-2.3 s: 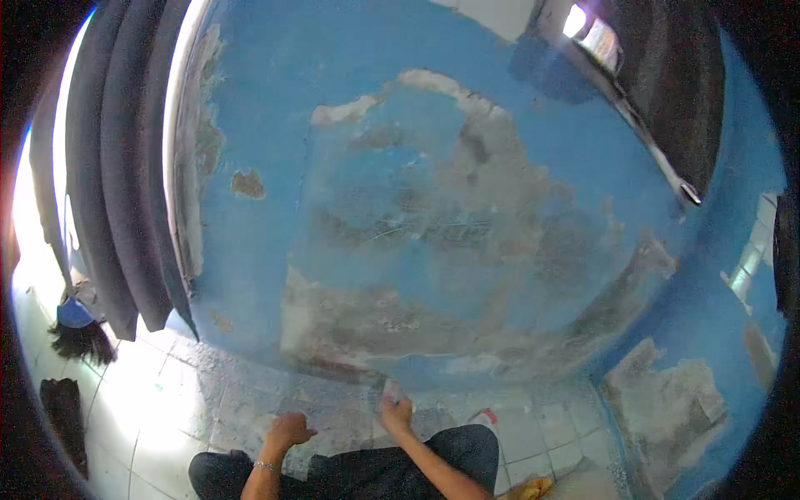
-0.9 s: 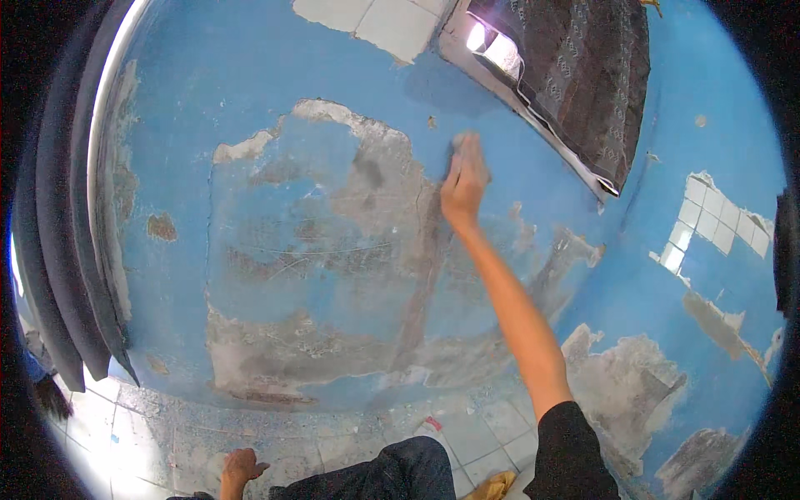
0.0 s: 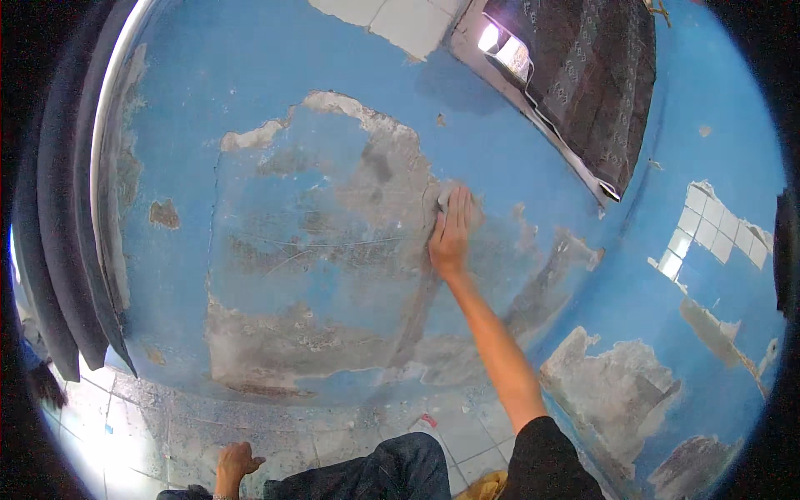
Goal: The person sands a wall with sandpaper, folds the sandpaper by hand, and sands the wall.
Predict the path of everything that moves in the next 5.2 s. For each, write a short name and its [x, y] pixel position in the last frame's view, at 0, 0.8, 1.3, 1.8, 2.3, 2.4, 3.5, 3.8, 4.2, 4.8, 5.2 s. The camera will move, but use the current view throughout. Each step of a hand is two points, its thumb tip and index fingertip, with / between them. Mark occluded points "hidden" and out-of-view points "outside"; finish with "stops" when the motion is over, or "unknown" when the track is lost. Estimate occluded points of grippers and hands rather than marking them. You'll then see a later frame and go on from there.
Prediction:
gray sandpaper sheet: [455, 203] [476, 158] [462, 186] [453, 216] [450, 220] [455, 221] [474, 216] [510, 198] [523, 184] [510, 194] [502, 201]
right hand: [447, 210]/[460, 187] [449, 160]/[476, 137] [434, 190]/[468, 166] [423, 220]/[458, 193] [417, 227]/[455, 198] [420, 225]/[457, 193] [458, 204]/[493, 197] [489, 185]/[522, 181] [496, 175]/[526, 164] unknown

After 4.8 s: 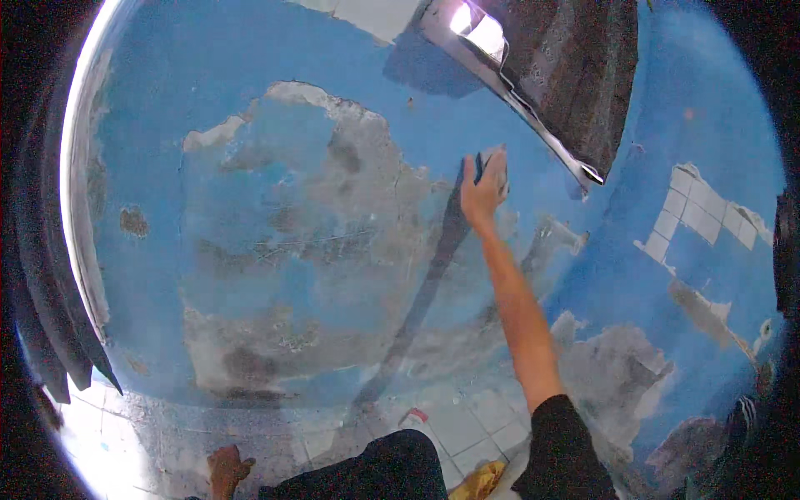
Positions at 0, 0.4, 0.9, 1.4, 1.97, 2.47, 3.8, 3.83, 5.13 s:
gray sandpaper sheet: [485, 180] [476, 187] [470, 201] [458, 210] [461, 195] [461, 210] [420, 291] [426, 284] hidden

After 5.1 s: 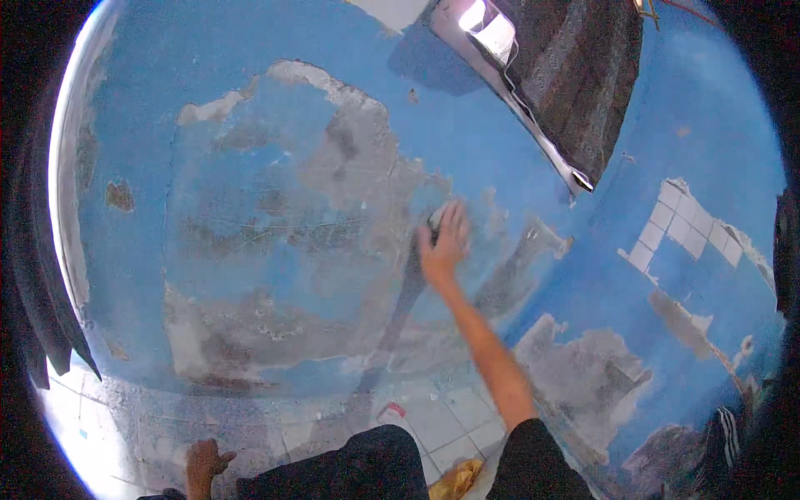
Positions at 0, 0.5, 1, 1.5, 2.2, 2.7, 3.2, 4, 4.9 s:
gray sandpaper sheet: hidden [429, 251] [462, 210] [496, 158] [480, 183] [499, 162] [488, 177] [338, 369] [250, 430]
left hand: [235, 455]/[213, 451] [238, 457]/[214, 449] [238, 457]/[215, 453] [239, 456]/[216, 453] [241, 458]/[216, 450] [242, 458]/[216, 452] [242, 460]/[217, 454] [244, 452]/[224, 447] [234, 429]/[223, 414]

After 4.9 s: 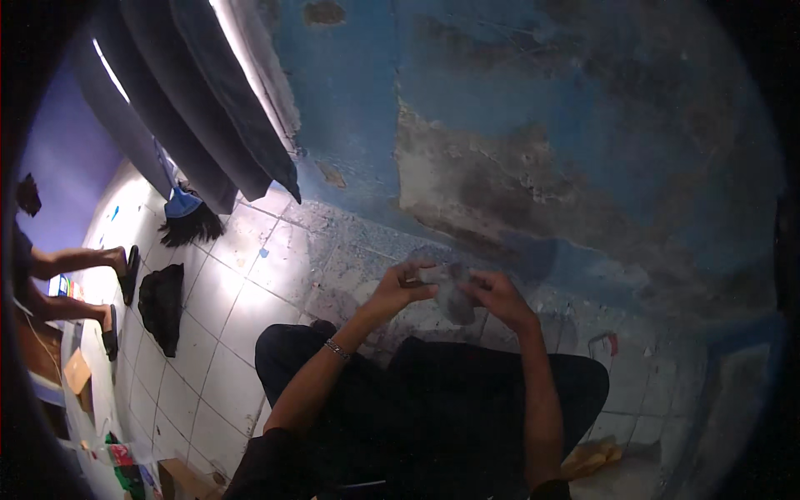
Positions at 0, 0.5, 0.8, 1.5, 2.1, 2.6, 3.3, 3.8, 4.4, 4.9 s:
gray sandpaper sheet: [455, 295] [447, 311] [449, 319] [446, 298] [443, 303] [444, 300] [450, 310] [449, 315] [443, 322] [443, 311]
left hand: [437, 289]/[435, 267] [443, 298]/[439, 293] [444, 307]/[443, 301] [438, 287]/[439, 281] [435, 290]/[437, 281] [439, 290]/[438, 279] [436, 297]/[447, 295] [430, 308]/[451, 302] [434, 304]/[447, 304] [448, 311]/[446, 303]
right hand: [463, 284]/[464, 291] [454, 299]/[456, 289] [453, 309]/[457, 304] [464, 290]/[462, 277] [460, 292]/[457, 281] [462, 292]/[459, 280] [467, 284]/[459, 291] [459, 299]/[453, 300] [452, 322]/[452, 317] [451, 325]/[449, 315]

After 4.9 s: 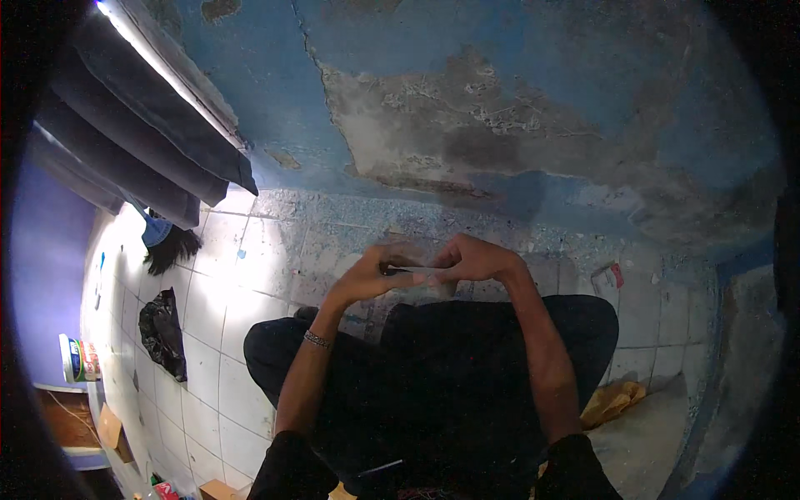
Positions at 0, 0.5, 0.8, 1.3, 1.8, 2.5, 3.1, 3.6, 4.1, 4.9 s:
gray sandpaper sheet: [420, 272] [417, 268] [416, 267] [415, 254] [414, 253] [417, 260] [416, 257] [412, 257] [415, 264] [416, 272]
left hand: [423, 272]/[421, 263] [422, 271]/[421, 264] [422, 266]/[420, 257] [419, 257]/[413, 250] [416, 257]/[408, 243] [420, 267]/[420, 256] [415, 258]/[414, 248] [413, 257]/[410, 248] [413, 265]/[415, 255] [417, 264]/[415, 260]
right hand: [431, 285]/[429, 274] [429, 279]/[426, 268] [431, 275]/[427, 261] [430, 259]/[426, 244] [431, 256]/[425, 240] [429, 265]/[425, 250] [431, 254]/[423, 240] [434, 248]/[428, 242] [431, 261]/[430, 250] [429, 262]/[425, 257]

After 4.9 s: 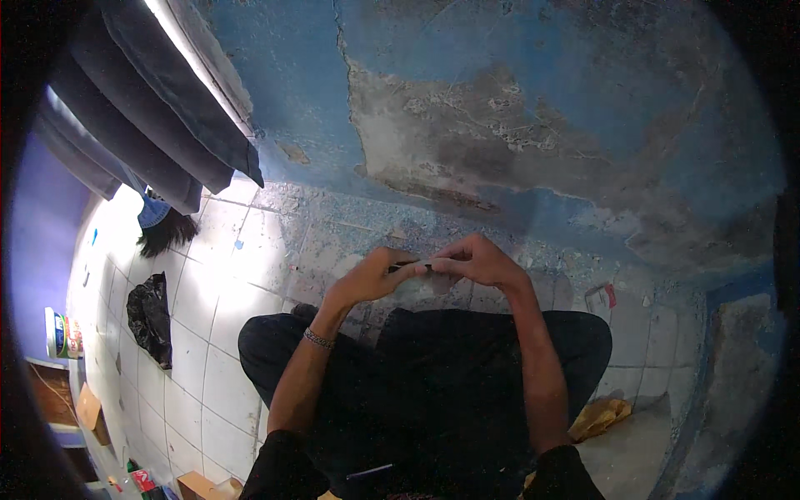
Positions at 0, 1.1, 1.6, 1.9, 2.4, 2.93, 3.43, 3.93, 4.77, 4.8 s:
gray sandpaper sheet: [420, 278] [421, 281] [417, 283] [423, 297] [419, 304] [427, 278] [428, 276] [428, 277] [419, 279] [421, 279]
left hand: [422, 269]/[420, 266] [417, 270]/[423, 260] [413, 270]/[420, 263] [419, 287]/[426, 283] [427, 291]/[427, 279] [422, 266]/[415, 260] [422, 270]/[419, 263] [419, 274]/[416, 269] [419, 256]/[421, 249] [419, 256]/[421, 250]
right hand: [434, 269]/[430, 263] [436, 274]/[433, 272] [434, 269]/[429, 269] [436, 278]/[439, 283] [436, 290]/[439, 288] [441, 263]/[438, 259] [442, 266]/[439, 260] [444, 266]/[441, 260] [429, 258]/[428, 252] [429, 257]/[429, 252]

